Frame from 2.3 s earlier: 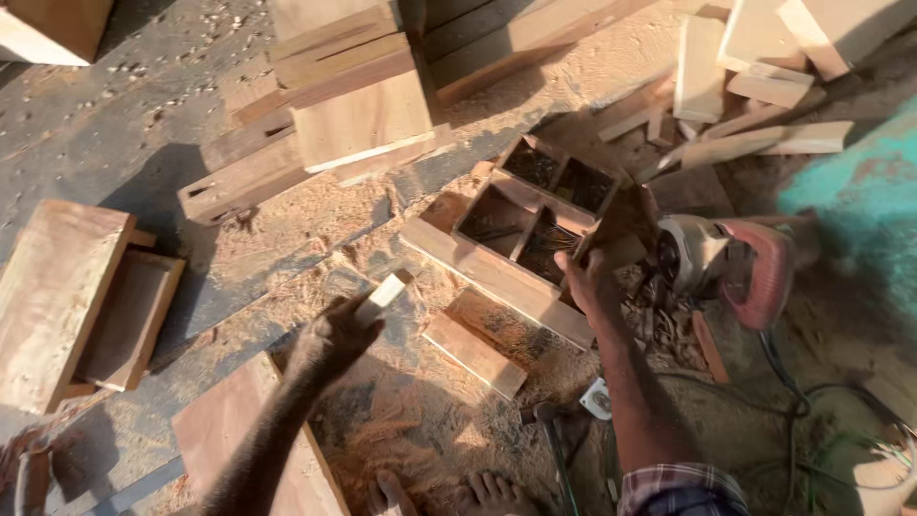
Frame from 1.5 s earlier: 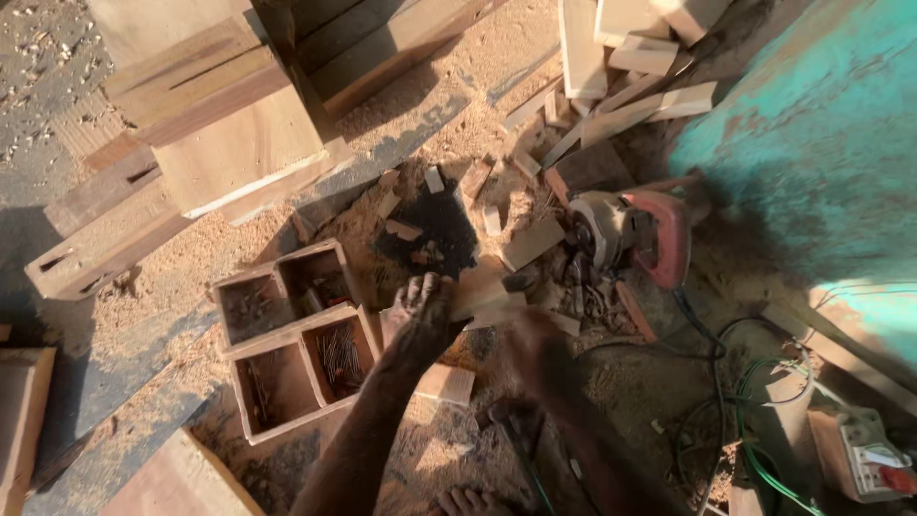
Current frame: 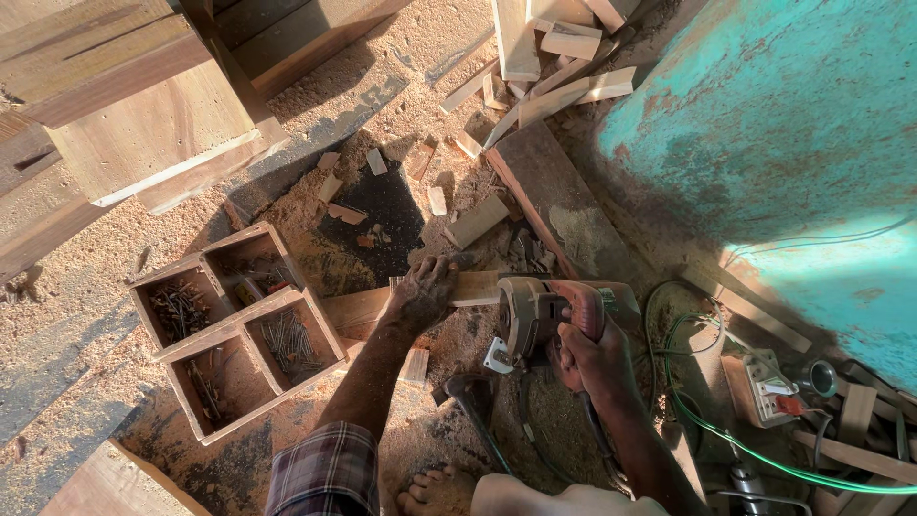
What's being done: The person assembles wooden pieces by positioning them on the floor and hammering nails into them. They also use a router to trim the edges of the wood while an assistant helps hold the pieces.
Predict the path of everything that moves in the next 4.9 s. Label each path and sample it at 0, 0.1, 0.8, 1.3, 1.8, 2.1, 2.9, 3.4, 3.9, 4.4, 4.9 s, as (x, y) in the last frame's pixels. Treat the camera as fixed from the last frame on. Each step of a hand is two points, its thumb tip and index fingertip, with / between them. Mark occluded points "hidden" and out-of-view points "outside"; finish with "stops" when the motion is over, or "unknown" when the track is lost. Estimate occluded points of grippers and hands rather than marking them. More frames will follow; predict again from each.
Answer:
wooden compartment box of nails: (236, 333) (236, 333) (236, 333) (236, 333) (236, 333) (236, 333) (392, 262) (320, 222) (351, 216) (341, 223) (307, 225)
red and grey power saw: (552, 322) (550, 322) (548, 305) (557, 262) (601, 209) (588, 219) (521, 218) (468, 217) stops
small pale wooden block: (461, 290) (462, 290) (462, 289) (456, 294) (375, 270) (347, 320) (232, 444) (228, 390) (267, 368) (221, 418) (243, 399)
left hand: (455, 310)/(451, 265) (454, 311)/(451, 268) (455, 306)/(451, 270) (453, 308)/(460, 258) (342, 246)/(368, 225) (271, 316)/(323, 295) (102, 479)/(157, 447) (178, 411)/(208, 400) (227, 367)/(244, 371) (182, 415)/(199, 415) (209, 395)/(232, 393)
right hand: (563, 329)/(564, 316) (562, 329)/(563, 317) (564, 305)/(563, 295) (578, 253)/(576, 246) (624, 207)/(620, 203) (606, 215)/(624, 194) (443, 232)/(449, 224) (344, 262)/(347, 225) (325, 353)/(308, 338) (381, 203)/(350, 201) (345, 263)/(347, 227)

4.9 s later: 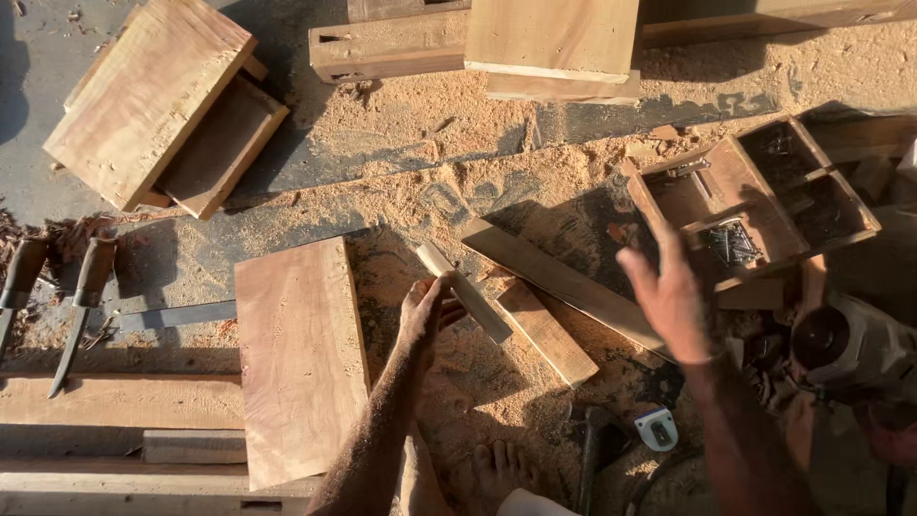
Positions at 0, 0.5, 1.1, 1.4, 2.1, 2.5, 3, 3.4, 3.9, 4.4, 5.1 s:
small pale wooden block: (463, 292) (464, 289) (517, 286) (575, 315) (502, 285) (502, 285) (501, 279) (484, 260) hidden hidden hidden
wide wooden board: (301, 361) (316, 339) (275, 362) (347, 418) (339, 376) (368, 401) (358, 350) (406, 329) (414, 318) (410, 312) (463, 290)
left hand: (449, 272)/(455, 278) (273, 282)/(254, 297) (230, 277)/(254, 294) (222, 286)/(259, 293) (340, 273)/(363, 280) (369, 280)/(392, 285) (304, 277)/(318, 279) (345, 243)/(343, 272) (371, 225)/(366, 220) (369, 224)/(368, 223) (490, 282)/(491, 246)
right hand: (636, 264)/(660, 228) (486, 327)/(501, 308) (551, 329)/(568, 322) (594, 363)/(617, 330) (426, 405)/(431, 376) (358, 331)/(365, 340) (519, 321)/(538, 302) (492, 283)/(504, 273) (483, 255)/(486, 250) (600, 260)/(601, 247) (658, 280)/(656, 284)

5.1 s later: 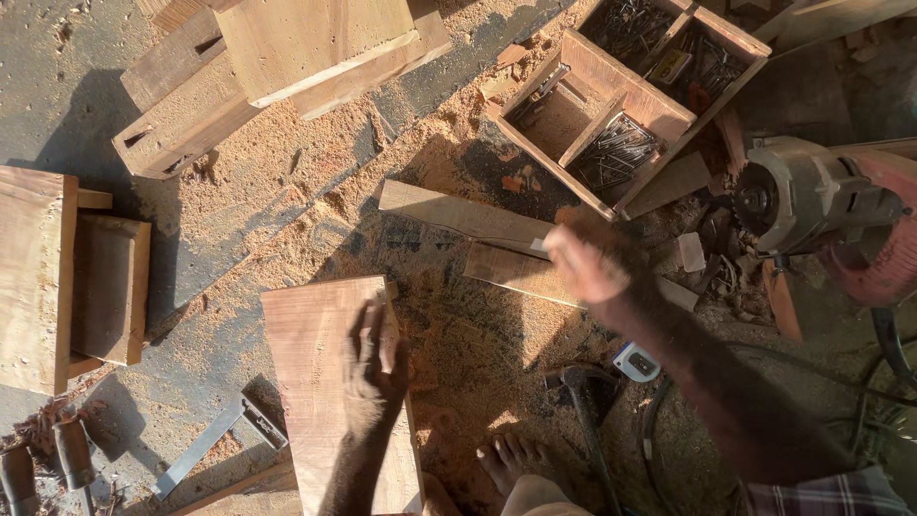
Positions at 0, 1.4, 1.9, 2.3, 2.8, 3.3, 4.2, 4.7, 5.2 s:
wide wooden board: (341, 401) (335, 417) (342, 406) (347, 407) (366, 382) (369, 382) (367, 380) (383, 383) (387, 381)
claw hammer: (587, 419) (477, 359) (372, 331) (412, 304) (365, 329) (344, 339) (458, 309) (434, 324) (436, 332)
left hand: (401, 337)/(379, 306) (351, 309)/(351, 301) (360, 306)/(357, 294) (313, 307)/(276, 301) (313, 293)/(275, 293) (308, 295)/(266, 299) (324, 294)/(298, 289) (348, 295)/(286, 296) (345, 293)/(288, 292)
right hand: (558, 252)/(561, 254) (521, 420)/(503, 368) (421, 377)/(379, 342) (462, 350)/(434, 311) (429, 382)/(400, 346) (416, 396)/(376, 355) (476, 347)/(464, 308) (473, 375)/(450, 339) (449, 380)/(434, 353)

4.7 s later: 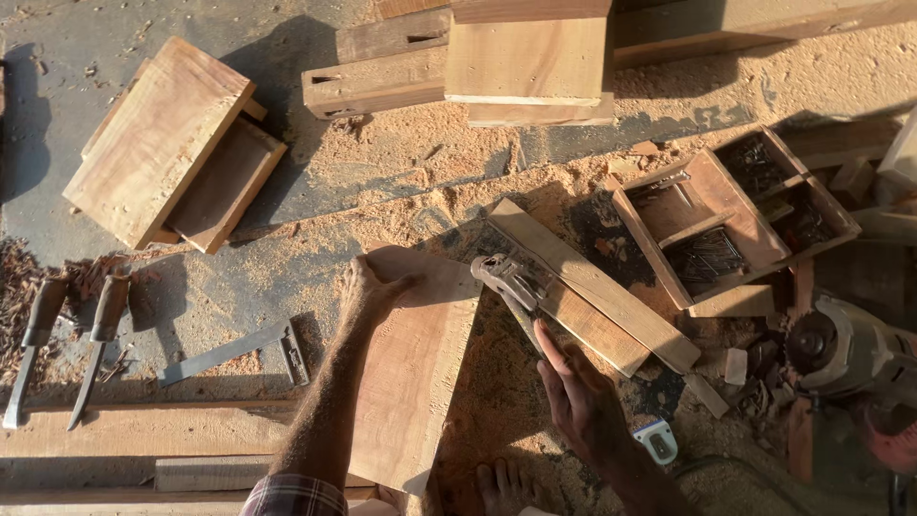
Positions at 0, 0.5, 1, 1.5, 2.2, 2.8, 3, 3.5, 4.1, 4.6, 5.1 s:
wide wooden board: (405, 368) (410, 368) (410, 366) (404, 361) (412, 347) (410, 376) (407, 397) (416, 365) (424, 361) (421, 364) (351, 287)
claw hammer: (524, 315) (536, 317) (548, 337) (472, 296) (489, 285) (518, 315) (452, 315) (496, 299) (466, 273) (493, 301) (525, 393)
left hand: (416, 278)/(357, 257) (416, 275)/(361, 255) (416, 269)/(360, 250) (421, 265)/(367, 243) (422, 267)/(370, 246) (413, 261)/(368, 247) (411, 248)/(371, 238) (400, 276)/(359, 254) (398, 279)/(364, 257) (393, 268)/(375, 248) (443, 317)/(466, 277)
right hand: (542, 369)/(542, 329) (528, 362)/(529, 332) (517, 337)/(509, 296) (498, 346)/(493, 303) (506, 351)/(508, 333) (519, 386)/(515, 345) (482, 353)/(481, 322) (495, 362)/(481, 319) (472, 349)/(462, 303) (484, 377)/(478, 333) (538, 421)/(545, 405)

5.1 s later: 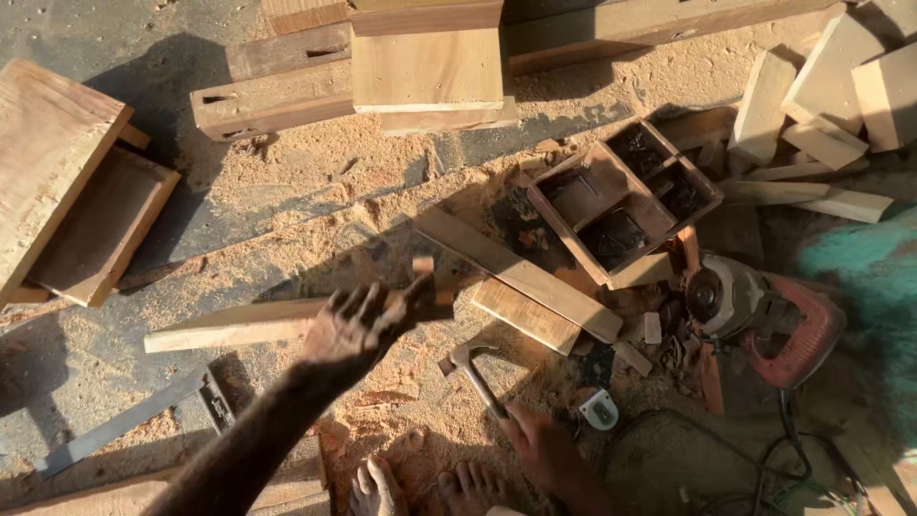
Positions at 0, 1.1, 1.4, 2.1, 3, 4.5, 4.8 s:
small pale wooden block: (424, 272) (416, 274) (421, 287) (357, 223) hidden hidden hidden
wide wooden board: (294, 322) (292, 314) (297, 321) (379, 362) (405, 392) stops
claw hammer: (484, 390) (503, 395) (503, 395) (503, 395) hidden (374, 294) (411, 293)
steel nail: hidden (597, 242) (582, 311) hidden hidden hidden hidden
left hand: (400, 332)/(414, 288) (400, 330)/(408, 305) (402, 347)/(419, 313) (388, 285)/(390, 264) (346, 289)/(344, 280) (353, 285)/(355, 276) (352, 287)/(356, 280)
right hand: (509, 410)/(510, 393) (607, 254)/(609, 231) (592, 322)/(588, 306) (552, 349)/(541, 341) (509, 398)/(513, 365) (420, 344)/(404, 303) (435, 344)/(423, 304)

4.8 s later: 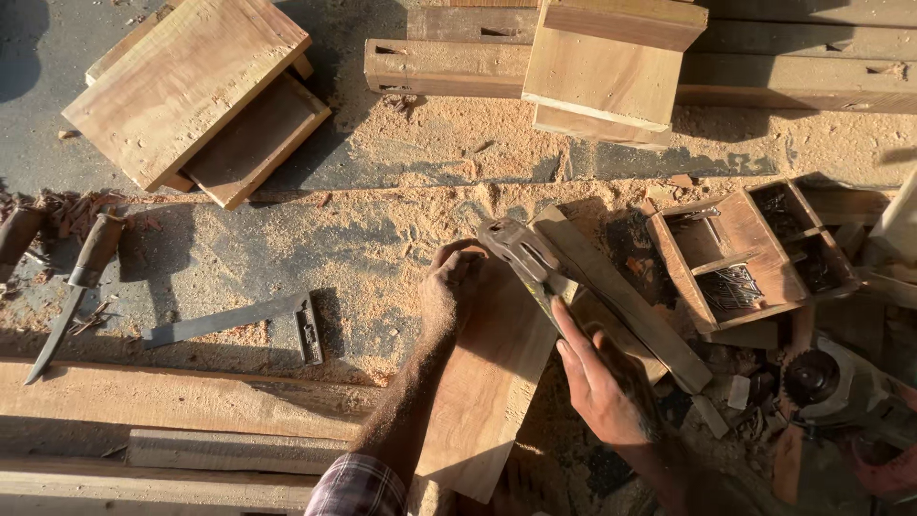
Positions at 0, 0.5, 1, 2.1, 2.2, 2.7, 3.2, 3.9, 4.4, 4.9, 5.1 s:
small pale wooden block: hidden hidden hidden hidden hidden hidden hidden (528, 307) (520, 294) (523, 328) (552, 315)
wide wooden board: (490, 376) (499, 369) (491, 374) (480, 409) (484, 358) (495, 365) (488, 379) (406, 347) (408, 339) (415, 375) (453, 350)
claw hammer: (542, 287) (526, 278) (522, 269) (496, 303) (541, 239) (519, 279) (552, 308) (568, 403) stops
steel nail: hidden hidden hidden hidden hidden hidden hidden hidden hidden (706, 314) (697, 345)
left hand: (471, 261)/(475, 256) (464, 265)/(463, 249) (459, 255)/(459, 247) (447, 256)/(451, 250) (444, 257)/(448, 253) (452, 252)/(451, 247) (455, 277)/(460, 270) (498, 339)/(500, 305) (483, 355)/(493, 330) (472, 405)/(477, 370) (510, 378)/(503, 352)
right hand: (552, 344)/(548, 302) (548, 342)/(549, 291) (536, 330)/(540, 276) (546, 366)/(552, 321) (562, 361)/(573, 318) (543, 351)/(547, 309) (573, 382)/(577, 339) (748, 347)/(750, 332) (731, 283)/(741, 280) (706, 318)/(710, 299) (707, 345)/(703, 339)

